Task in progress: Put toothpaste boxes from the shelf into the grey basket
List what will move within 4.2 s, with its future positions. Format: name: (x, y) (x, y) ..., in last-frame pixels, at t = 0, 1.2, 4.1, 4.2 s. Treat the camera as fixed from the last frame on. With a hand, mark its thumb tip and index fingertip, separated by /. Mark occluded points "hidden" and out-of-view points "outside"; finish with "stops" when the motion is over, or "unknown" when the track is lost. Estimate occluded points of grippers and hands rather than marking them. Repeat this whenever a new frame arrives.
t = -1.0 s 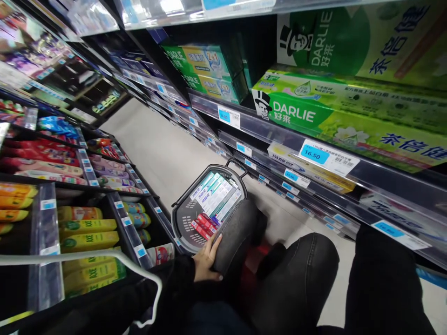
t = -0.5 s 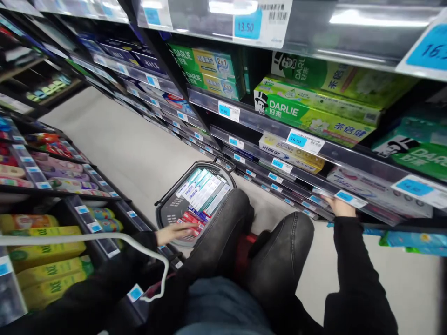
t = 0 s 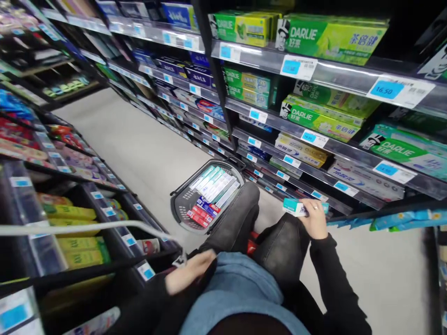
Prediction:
white and teal toothpaste box: (305, 207) (226, 190) stops
right hand: (297, 210)/(297, 201) (282, 240)/(290, 231) unknown

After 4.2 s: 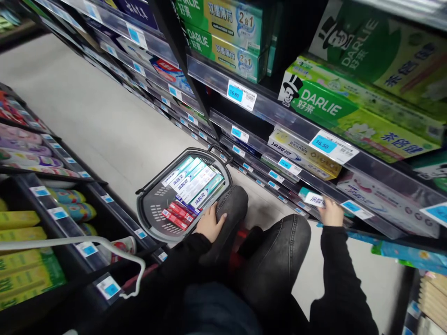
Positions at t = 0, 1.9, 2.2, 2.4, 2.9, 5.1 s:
white and teal toothpaste box: (316, 199) (216, 325) (315, 271) (315, 242) (331, 215) hidden
left hand: (223, 213)/(217, 203) (201, 317)/(204, 296) outside/(217, 315) outside/(202, 327) (198, 323)/(204, 304) (209, 254)/(202, 264)

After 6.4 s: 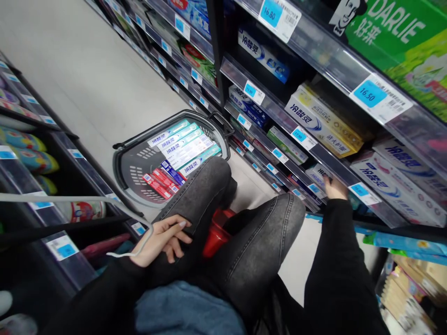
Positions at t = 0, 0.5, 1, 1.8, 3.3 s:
white and teal toothpaste box: hidden (333, 193) (220, 221) (225, 202) (184, 170)
left hand: (193, 224)/(187, 225) (189, 230)/(186, 228) (230, 229)/(231, 196) (192, 181)/(196, 174) (173, 177)/(164, 170)
right hand: (321, 176)/(328, 171) (318, 189)/(321, 181) (223, 224)/(221, 200) (261, 190)/(256, 186) (244, 191)/(244, 187)

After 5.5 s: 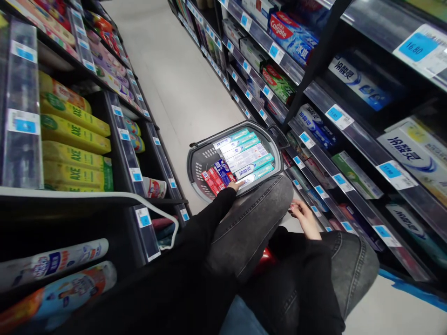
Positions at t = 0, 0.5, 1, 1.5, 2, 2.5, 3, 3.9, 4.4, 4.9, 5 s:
white and teal toothpaste box: hidden hidden hidden (387, 238) (313, 243) (277, 178) (231, 151) (238, 141) (227, 136) (227, 135) (228, 133)
right hand: (289, 205)/(288, 202) (399, 222)/(412, 226) (404, 218)/(404, 219) (384, 239)/(387, 225) (320, 261)/(303, 213) (336, 203)/(321, 196) (312, 198)/(307, 194) (295, 204)/(294, 199) (291, 204)/(290, 198) (299, 197)/(301, 195) (314, 195)/(317, 194)

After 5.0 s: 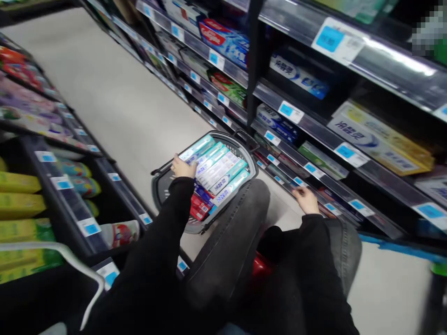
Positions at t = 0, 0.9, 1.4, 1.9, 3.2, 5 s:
white and teal toothpaste box: hidden hidden (376, 254) hidden (400, 265) hidden
left hand: (198, 164)/(182, 154) (267, 211)/(265, 189) (285, 233)/(289, 201) unknown

